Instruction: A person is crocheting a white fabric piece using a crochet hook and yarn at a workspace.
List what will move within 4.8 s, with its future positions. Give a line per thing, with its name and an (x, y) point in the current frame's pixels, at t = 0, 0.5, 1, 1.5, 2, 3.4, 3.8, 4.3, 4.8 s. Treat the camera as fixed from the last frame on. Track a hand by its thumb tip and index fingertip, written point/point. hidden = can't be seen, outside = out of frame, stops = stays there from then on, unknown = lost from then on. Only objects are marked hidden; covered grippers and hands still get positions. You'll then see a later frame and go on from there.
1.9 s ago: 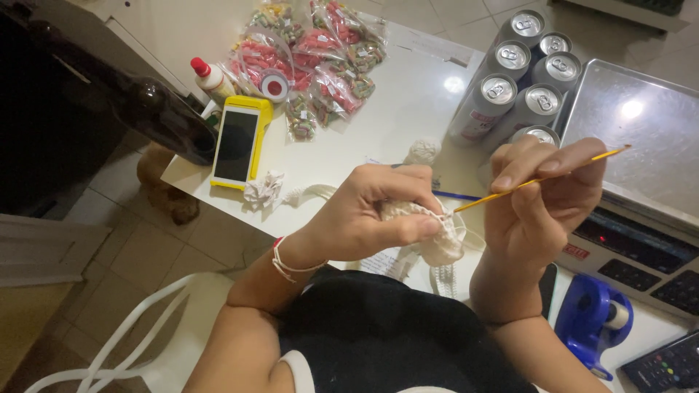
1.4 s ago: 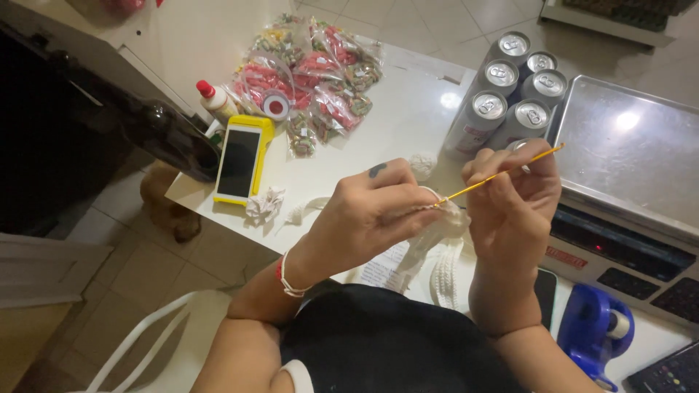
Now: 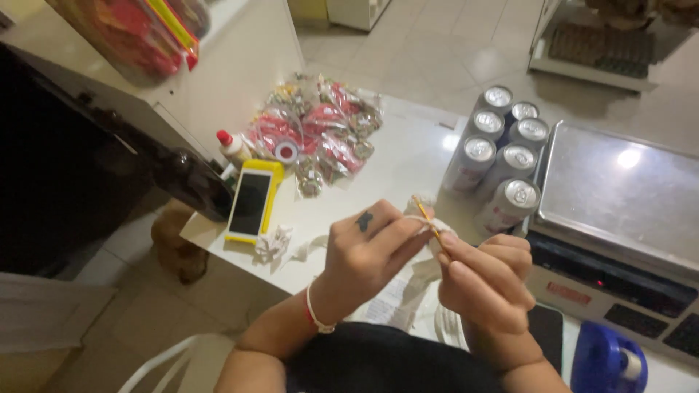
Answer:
yellow crochet hook: (443, 242) (508, 231) (495, 211) (499, 267) (485, 234) (464, 212) (472, 208) (478, 194) (489, 192)
white crocheted fabric piece: (428, 267) (446, 260) (443, 266) (443, 261) (444, 269) (437, 257) (446, 247) (454, 237) (450, 232)
left hand: (429, 229)/(424, 224) (443, 245)/(445, 215) (438, 240)/(439, 240) (436, 229)/(423, 223) (445, 242)/(443, 242) (431, 245)/(434, 243) (432, 242)/(431, 235) (422, 243)/(433, 217) (425, 218)/(427, 211)
right hand: (444, 252)/(462, 275) (503, 232)/(518, 231) (499, 210)/(510, 202) (485, 255)/(512, 270) (477, 230)/(492, 235) (465, 212)/(471, 207) (469, 207)/(468, 205) (473, 191)/(478, 189) (487, 187)/(494, 189)

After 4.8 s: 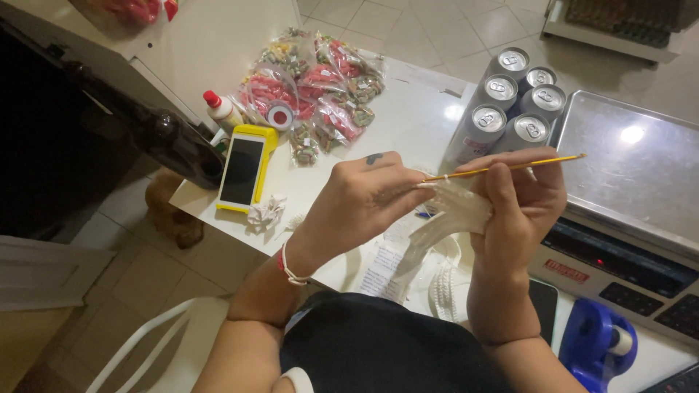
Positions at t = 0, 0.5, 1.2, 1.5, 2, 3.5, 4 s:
yellow crochet hook: (502, 167) (540, 190) (498, 252) (483, 217) (530, 190) (522, 180) (499, 174)
white crocheted fabric piece: (457, 210) (456, 209) (442, 212) (438, 217) (461, 215) (439, 241) (445, 224)
left hand: (431, 193)/(434, 187) (436, 189)/(433, 177) (440, 182)/(423, 179) (440, 195)/(446, 176) (440, 208)/(442, 198) (438, 228)/(445, 226) (437, 216)/(439, 201)
right hand: (500, 161)/(509, 164) (519, 182)/(532, 185) (475, 236)/(498, 245) (465, 217)/(479, 221) (528, 186)/(532, 189) (524, 179)/(525, 179) (500, 169)/(500, 174)

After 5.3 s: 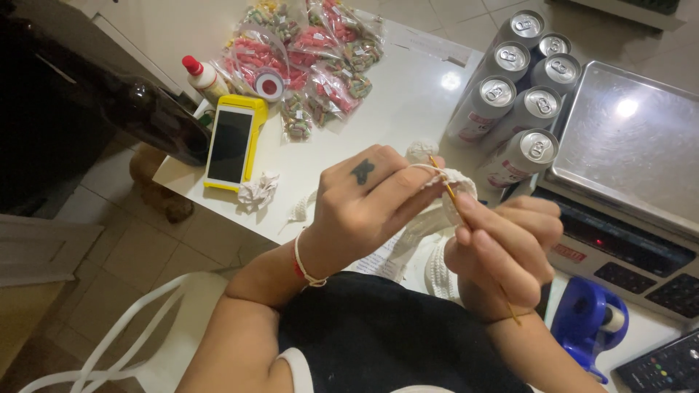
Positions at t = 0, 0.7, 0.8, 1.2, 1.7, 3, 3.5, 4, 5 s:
yellow crochet hook: (475, 240) (548, 180) (530, 166) (507, 223) (522, 186) (554, 190) (547, 220) (461, 230) (538, 173)
white crocheted fabric piece: (442, 207) (460, 220) (456, 224) (444, 200) (452, 219) (448, 205) (443, 205) (434, 204) (452, 217)
left hand: (445, 177)/(433, 175) (445, 200)/(452, 186) (444, 200)/(454, 185) (442, 164)/(427, 160) (446, 197)/(456, 165) (442, 176)/(437, 163) (432, 164)/(432, 160) (432, 174)/(426, 167) (437, 198)/(446, 181)
right hand: (465, 230)/(483, 241) (547, 176)/(552, 176) (537, 159)/(540, 167) (493, 220)/(508, 223) (519, 186)/(535, 180) (536, 183)/(552, 184) (523, 205)/(548, 213) (448, 214)/(460, 226) (538, 166)/(542, 171)

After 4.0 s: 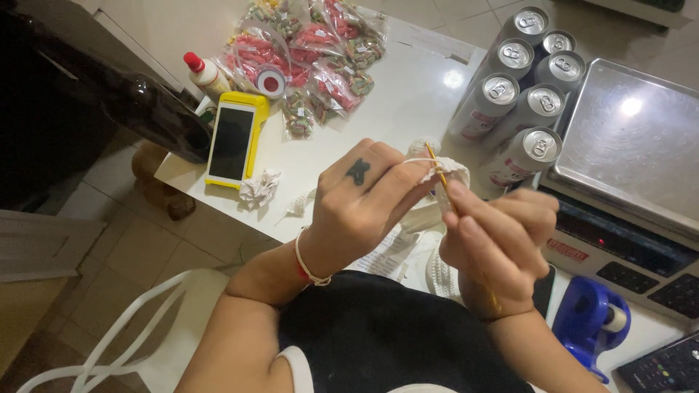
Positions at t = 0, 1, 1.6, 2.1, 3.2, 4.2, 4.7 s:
yellow crochet hook: (464, 229) (542, 172) (506, 231) (532, 180) (555, 185) (479, 213) (554, 194)
white crocheted fabric piece: (437, 203) (455, 216) (444, 205) (450, 226) (451, 213) (438, 210) (460, 212)
left hand: (436, 173)/(429, 166) (440, 196)/(449, 180) (445, 175)/(436, 157) (443, 210)/(453, 185) (452, 191)/(437, 175) (448, 182)/(440, 173) (449, 195)/(449, 183)
right hand: (452, 213)/(463, 225) (543, 165)/(547, 171) (486, 228)/(506, 230) (528, 180)/(539, 179) (540, 179)/(557, 183) (457, 211)/(466, 220) (545, 191)/(559, 192)

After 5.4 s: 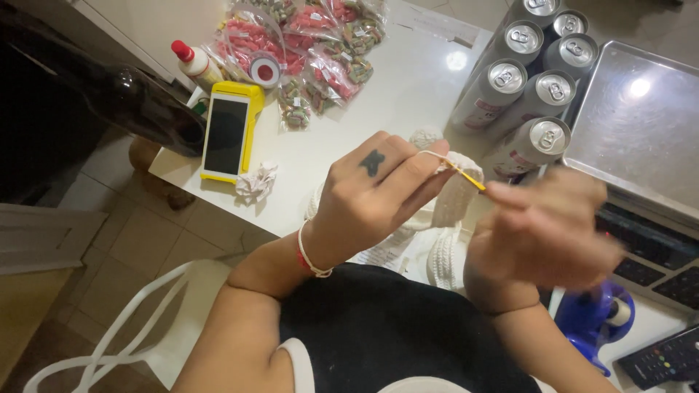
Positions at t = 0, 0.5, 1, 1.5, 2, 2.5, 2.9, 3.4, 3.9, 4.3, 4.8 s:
yellow crochet hook: (524, 218) (530, 168) (560, 158) (524, 150) (574, 185) (563, 225) (484, 250) (543, 171) (540, 150) (517, 159) (490, 196)
white crocheted fabric piece: (453, 199) (458, 213) (447, 227) (460, 216) (454, 204) (450, 202) (449, 198) (460, 201) (455, 210) (454, 205) (438, 199)
left hand: (454, 167)/(441, 155) (456, 194)/(468, 153) (446, 203)/(447, 206) (453, 201)/(448, 185) (453, 177)/(443, 162) (444, 172)/(442, 160) (462, 175)/(431, 164) (449, 194)/(458, 167) (437, 188)/(441, 182) (442, 182)/(446, 168) (441, 174)/(443, 147)
right hand: (512, 212)/(534, 222) (530, 169)/(543, 163) (558, 157)/(560, 154) (526, 143)/(529, 151) (553, 173)/(574, 177) (528, 209)/(561, 216) (475, 229)/(491, 253) (549, 169)/(555, 170) (533, 143)/(541, 158) (517, 148)/(527, 160) (463, 195)/(485, 199)

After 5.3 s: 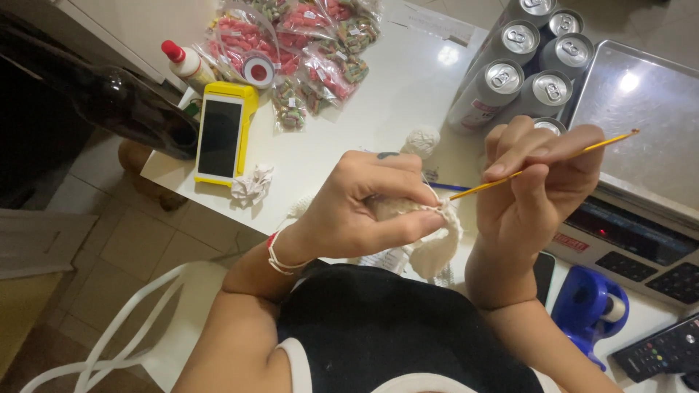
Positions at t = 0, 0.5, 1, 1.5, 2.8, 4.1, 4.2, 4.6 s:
yellow crochet hook: (542, 165) (518, 152) (561, 182) (567, 228) (532, 172) (535, 159) (516, 152) (554, 189)
white crocheted fabric piece: (437, 238) (442, 237) (444, 206) (449, 205) (462, 223) (440, 248) (446, 230) (438, 210)
left hand: (444, 220)/(443, 210) (441, 213)/(443, 205) (457, 184)/(438, 168) (452, 179)/(441, 167) (457, 200)/(460, 185) (442, 220)/(448, 212) (444, 213)/(447, 191) (447, 187)/(436, 174)
right hand: (536, 165)/(540, 164) (523, 145)/(524, 148) (548, 174)/(566, 176) (538, 218)/(566, 222) (548, 165)/(545, 173) (541, 151)/(536, 154) (528, 145)/(525, 149) (545, 184)/(558, 182)

